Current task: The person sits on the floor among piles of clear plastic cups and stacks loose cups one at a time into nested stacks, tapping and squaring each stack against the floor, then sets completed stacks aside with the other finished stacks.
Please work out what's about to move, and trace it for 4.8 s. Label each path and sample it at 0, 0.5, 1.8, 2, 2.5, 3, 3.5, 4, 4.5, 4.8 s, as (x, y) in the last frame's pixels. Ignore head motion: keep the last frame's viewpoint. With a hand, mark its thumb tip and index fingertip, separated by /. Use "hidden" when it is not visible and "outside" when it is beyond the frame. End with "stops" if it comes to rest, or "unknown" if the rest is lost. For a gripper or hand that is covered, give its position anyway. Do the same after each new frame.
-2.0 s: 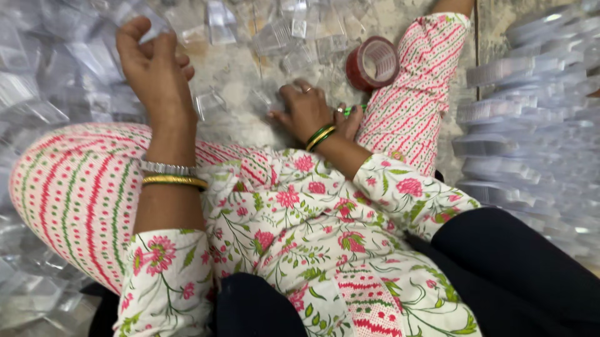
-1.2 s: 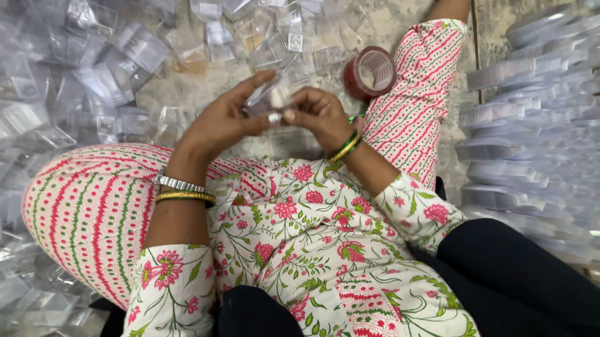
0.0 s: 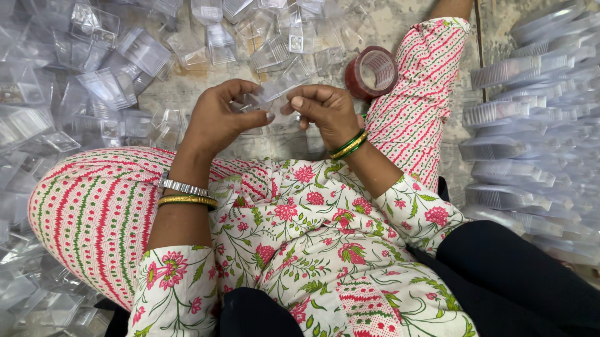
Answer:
nested stack of clear plastic cups: (251, 101) (250, 107) (251, 101) (249, 102) (228, 103) (223, 95) (228, 99) (233, 100) (241, 115) (247, 109)
clear plastic cup: hidden hidden (294, 66) (294, 66) (273, 101) (274, 89) (274, 89) (274, 89) (269, 103) (270, 99)
left hand: (270, 118)/(262, 94) (268, 123)/(260, 101) (262, 118)/(261, 77) (264, 118)/(264, 84) (232, 85)/(230, 86) (204, 60)/(215, 71) (219, 60)/(218, 71) (230, 68)/(227, 77) (254, 106)/(240, 101) (261, 120)/(246, 99)
right hand: (299, 101)/(292, 97) (301, 107)/(297, 100) (275, 109)/(264, 99) (288, 92)/(277, 83) (287, 115)/(284, 94) (306, 99)/(309, 88) (300, 101)/(306, 97) (302, 72)/(299, 60) (276, 106)/(278, 88) (279, 110)/(277, 101)

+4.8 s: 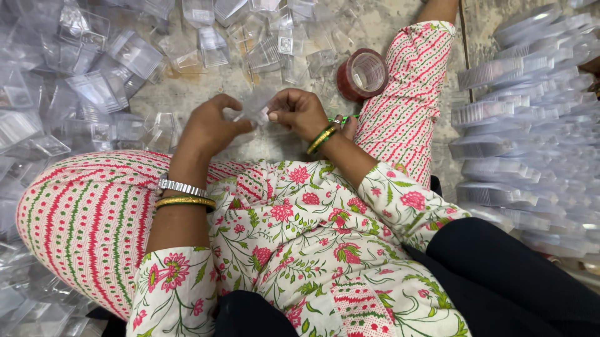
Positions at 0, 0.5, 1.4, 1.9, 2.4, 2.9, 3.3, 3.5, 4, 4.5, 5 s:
nested stack of clear plastic cups: (238, 116) (234, 108) (231, 100) (227, 98) (243, 118) (220, 100) (224, 113) (232, 122) (250, 108) (251, 106) (251, 115)
clear plastic cup: (262, 105) (272, 86) (273, 82) (272, 81) hidden hidden hidden hidden hidden hidden hidden
clear plastic cup: (263, 56) (263, 56) (263, 56) (263, 56) (263, 56) (258, 90) (267, 117) (271, 114) (272, 101) (276, 99) hidden
left hand: (253, 127)/(238, 106) (252, 123)/(240, 96) (259, 108)/(248, 80) (253, 108)/(246, 73) (260, 130)/(251, 88) (222, 76)/(212, 91) (229, 87)/(222, 95) (248, 108)/(232, 108) (270, 122)/(268, 85) (267, 120)/(267, 88) (270, 125)/(260, 92)
right hand: (271, 117)/(268, 107) (287, 101)/(281, 93) (289, 105)/(282, 97) (289, 103)/(283, 92) (255, 115)/(242, 116) (266, 111)/(252, 90) (275, 112)/(274, 92) (270, 121)/(271, 106) (289, 106)/(280, 98) (294, 100)/(283, 94) (281, 116)/(270, 110)

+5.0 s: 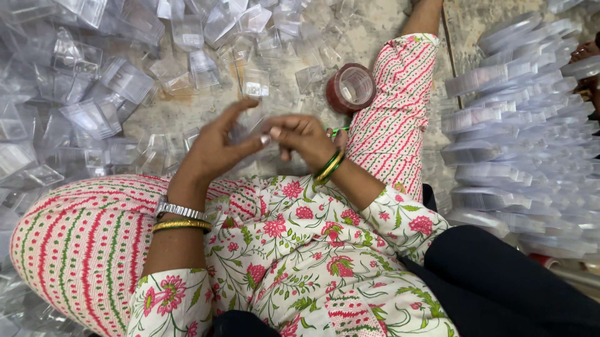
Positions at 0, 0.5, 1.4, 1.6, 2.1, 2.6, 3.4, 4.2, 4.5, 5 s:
nested stack of clear plastic cups: (246, 134) (205, 119) (200, 126) (215, 139) (233, 155) (237, 147) (216, 128) (215, 127) (215, 127) (208, 124)
clear plastic cup: (255, 83) (201, 71) (281, 119) (279, 118) (286, 107) (253, 125) hidden hidden hidden hidden
clear plastic cup: hidden hidden (264, 90) (264, 90) (264, 90) (264, 90) (273, 105) (278, 93) (284, 98) hidden
left hand: (264, 142)/(254, 111) (194, 89)/(185, 92) (181, 87)/(189, 94) (211, 103)/(216, 107) (244, 125)/(241, 120) (241, 120)/(242, 106) (198, 91)/(207, 88) (197, 93)/(205, 90) (198, 92)/(205, 89) (192, 91)/(197, 85)
right hand: (275, 132)/(264, 127) (214, 80)/(184, 45) (283, 106)/(284, 101) (282, 104)/(283, 100) (291, 104)/(286, 99) (259, 118)/(251, 110) (275, 104)/(275, 94) (294, 100)/(291, 89) (299, 103)/(298, 92) (280, 131)/(274, 116)

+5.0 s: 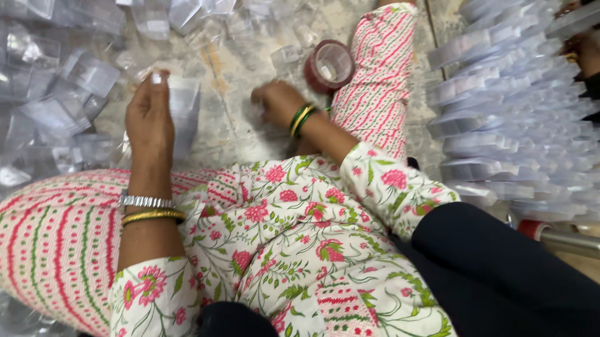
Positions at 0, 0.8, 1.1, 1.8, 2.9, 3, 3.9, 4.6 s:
nested stack of clear plastic cups: (184, 112) (189, 117) (188, 113) (192, 108) (229, 150) (230, 151) (222, 151) (213, 139)
clear plastic cup: hidden (239, 125) (239, 125) (238, 125) (255, 111) (256, 111) hidden hidden
left hand: (161, 78)/(168, 73) (161, 77)/(167, 75) (161, 75)/(163, 72) (166, 76)/(168, 73) (239, 121)/(239, 127) (240, 121)/(238, 129) (228, 122)/(231, 117) (214, 103)/(213, 102)
right hand: (261, 116)/(254, 101) (279, 86)/(280, 56) (261, 99)/(258, 76) (245, 117)/(247, 104) (260, 102)/(260, 97) (262, 97)/(264, 97) (288, 65)/(291, 51) (274, 81)/(275, 72)

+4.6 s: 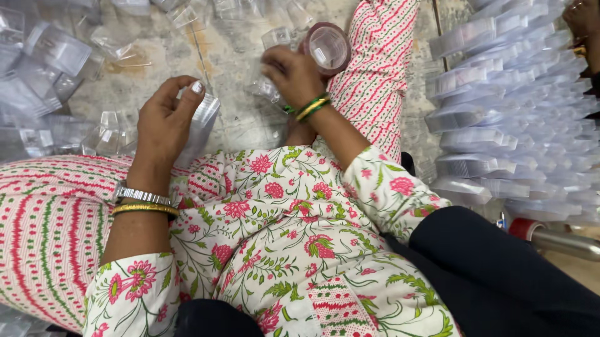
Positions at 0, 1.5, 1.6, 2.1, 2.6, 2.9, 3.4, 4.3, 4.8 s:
nested stack of clear plastic cups: (199, 126) (211, 129) (213, 134) (220, 125) (201, 99) (206, 100) (201, 98) (211, 117) (221, 127)
clear plastic cup: (268, 90) (269, 79) (271, 72) (233, 62) hidden hidden hidden hidden hidden
clear plastic cup: hidden hidden hidden hidden (233, 9) (245, 21) (241, 49) (238, 65) hidden
left hand: (198, 88)/(198, 87) (213, 94)/(209, 92) (219, 97)/(213, 93) (228, 96)/(213, 86) (146, 54)/(190, 50) (139, 56)/(194, 59) (157, 61)/(188, 54) (196, 89)/(211, 87) (202, 95)/(218, 84)
right hand: (266, 66)/(268, 57) (272, 94)/(270, 70) (276, 87)/(271, 64) (259, 65)/(258, 50) (232, 16)/outside (247, 29)/outside (247, 70)/(241, 54) (260, 61)/(260, 56) (248, 125)/(225, 79)

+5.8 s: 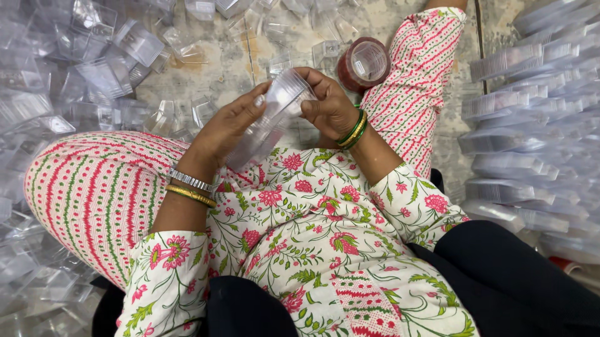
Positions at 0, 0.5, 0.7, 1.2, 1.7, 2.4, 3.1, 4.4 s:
nested stack of clear plastic cups: (270, 120) (268, 120) (267, 121) (252, 148) (244, 143) (256, 112) (241, 115) (250, 107)
short stack of clear plastic cups: hidden hidden hidden (300, 84) (374, 59) (367, 61) stops
left hand: (261, 101)/(271, 92) (263, 105)/(269, 113) (262, 107)/(270, 113) (257, 107)/(267, 117) (245, 110)/(255, 113) (266, 113)/(254, 74) (201, 81)/(240, 76) (199, 68)/(257, 70)
right hand: (304, 105)/(289, 74) (305, 102)/(289, 72) (303, 106)/(289, 71) (311, 91)/(300, 66) (361, 65)/(387, 52) (277, 101)/(269, 94) (301, 84)/(307, 65) (253, 167)/(279, 69)

